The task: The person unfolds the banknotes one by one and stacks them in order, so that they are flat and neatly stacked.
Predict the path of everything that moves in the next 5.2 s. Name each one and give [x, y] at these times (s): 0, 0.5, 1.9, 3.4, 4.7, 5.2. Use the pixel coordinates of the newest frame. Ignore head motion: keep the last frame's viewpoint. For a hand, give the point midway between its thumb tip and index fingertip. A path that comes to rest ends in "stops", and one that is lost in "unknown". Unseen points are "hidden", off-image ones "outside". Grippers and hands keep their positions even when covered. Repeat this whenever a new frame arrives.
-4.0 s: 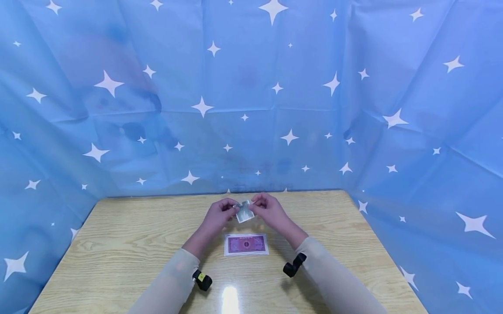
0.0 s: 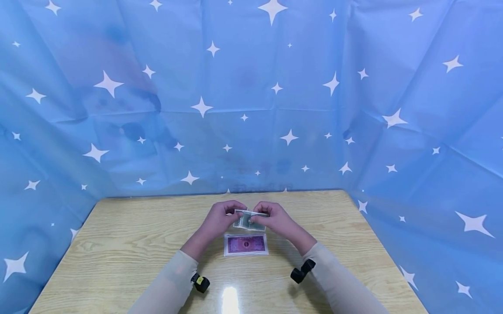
green banknote: [249, 221] [251, 221] [247, 240] [245, 244] stops
left hand: [251, 212] [249, 214] [245, 235] [242, 239] [240, 220] [243, 210]
right hand: [257, 218] [260, 216] [260, 234] [258, 238] [255, 217] [248, 212]

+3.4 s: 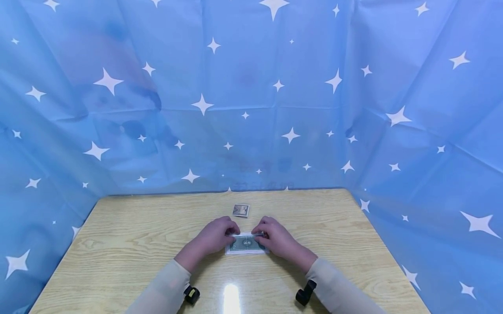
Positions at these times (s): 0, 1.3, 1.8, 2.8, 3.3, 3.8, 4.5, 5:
left hand: [243, 238] [241, 218] [244, 209] [243, 210] [244, 210] [246, 209] stops
right hand: [259, 237] [256, 216] [249, 211] [248, 213] [251, 209] [252, 206] stops

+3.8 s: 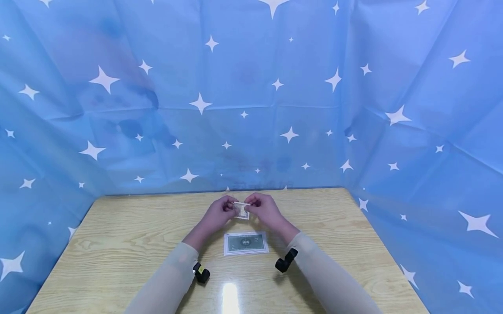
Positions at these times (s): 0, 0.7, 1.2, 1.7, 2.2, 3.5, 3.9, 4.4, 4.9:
tan banknote: [241, 210] [241, 205] [244, 210] [244, 206] [243, 206] [244, 212] [244, 214] [248, 215] [249, 218]
right hand: [250, 206] [253, 205] [249, 203] [252, 204] [253, 209] [253, 207] [255, 211] [256, 212] [260, 212]

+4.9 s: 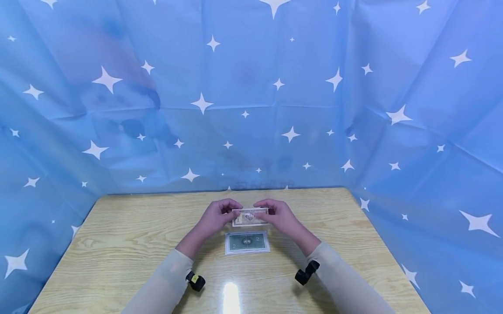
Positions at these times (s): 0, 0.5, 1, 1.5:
tan banknote: [250, 217] [248, 229] [246, 238] [245, 241]
left hand: [247, 212] [245, 224] [243, 233] [243, 236]
right hand: [261, 211] [260, 224] [259, 233] [257, 235]

